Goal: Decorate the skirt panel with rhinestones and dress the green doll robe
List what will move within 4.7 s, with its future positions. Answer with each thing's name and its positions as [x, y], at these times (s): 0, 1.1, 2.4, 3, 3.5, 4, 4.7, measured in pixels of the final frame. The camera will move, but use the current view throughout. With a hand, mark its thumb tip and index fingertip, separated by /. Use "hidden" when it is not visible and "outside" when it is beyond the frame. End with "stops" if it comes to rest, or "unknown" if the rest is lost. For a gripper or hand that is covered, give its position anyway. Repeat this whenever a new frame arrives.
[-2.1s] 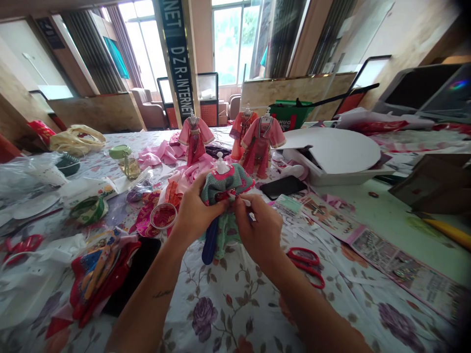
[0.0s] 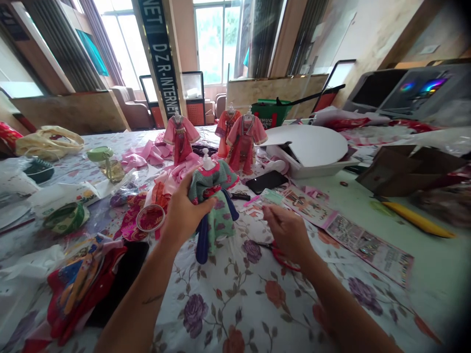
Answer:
green doll robe on a small mannequin: [213, 201] [220, 203] [216, 199] [222, 195] stops
left hand: [214, 197]/[206, 171] [221, 201]/[210, 169] [196, 186]/[184, 163] [197, 187]/[204, 184] [212, 191]/[211, 190] [217, 191]/[215, 189] [215, 188]/[214, 189]
right hand: [265, 209]/[261, 216] [225, 149]/[232, 157] [213, 142]/[210, 147] [218, 139]/[216, 145] [220, 136]/[216, 143] [235, 155]/[234, 134] [223, 182]/[233, 148]

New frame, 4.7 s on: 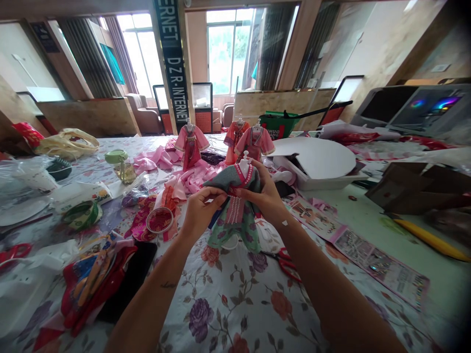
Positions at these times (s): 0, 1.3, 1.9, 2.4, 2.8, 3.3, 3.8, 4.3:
green doll robe on a small mannequin: [235, 202] [234, 205] [235, 203] [232, 205] [232, 206] [232, 206] [236, 219] [238, 216]
left hand: [227, 195]/[225, 196] [225, 201]/[220, 197] [230, 200]/[224, 191] [227, 200]/[226, 194] [228, 201]/[224, 193] [230, 201]/[224, 193] [235, 210]/[226, 179] [218, 195]/[218, 193]
right hand: [235, 190]/[245, 159] [231, 198]/[234, 161] [235, 193]/[240, 161] [232, 195]/[235, 164] [234, 204]/[238, 171] [235, 201]/[238, 169] [239, 216]/[239, 183] [263, 194]/[260, 195]

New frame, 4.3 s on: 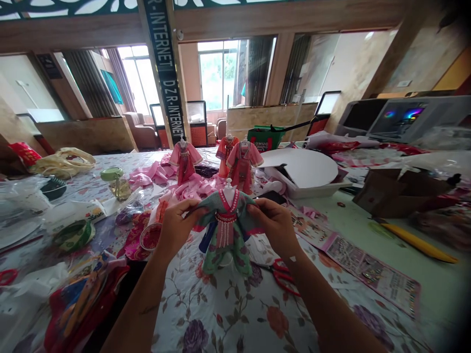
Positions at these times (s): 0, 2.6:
green doll robe on a small mannequin: [227, 228] [250, 156]
left hand: [208, 209]/[207, 207] [201, 231]/[205, 222]
right hand: [248, 206]/[246, 207] [246, 178]/[248, 178]

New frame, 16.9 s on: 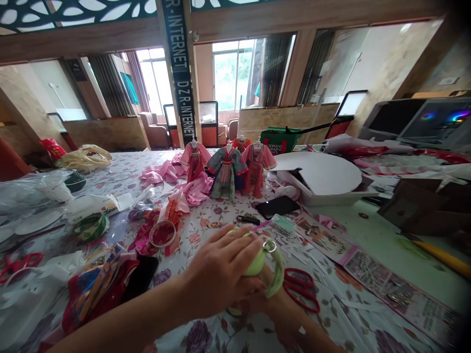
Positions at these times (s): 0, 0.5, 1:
glass jar with green lid: [244, 273] [219, 239] [157, 195]
left hand: [262, 282]/[266, 237] [231, 231]/[214, 186] [166, 189]/[138, 151]
right hand: [232, 284]/[228, 252] [220, 265]/[222, 225] [231, 293]/[226, 284]

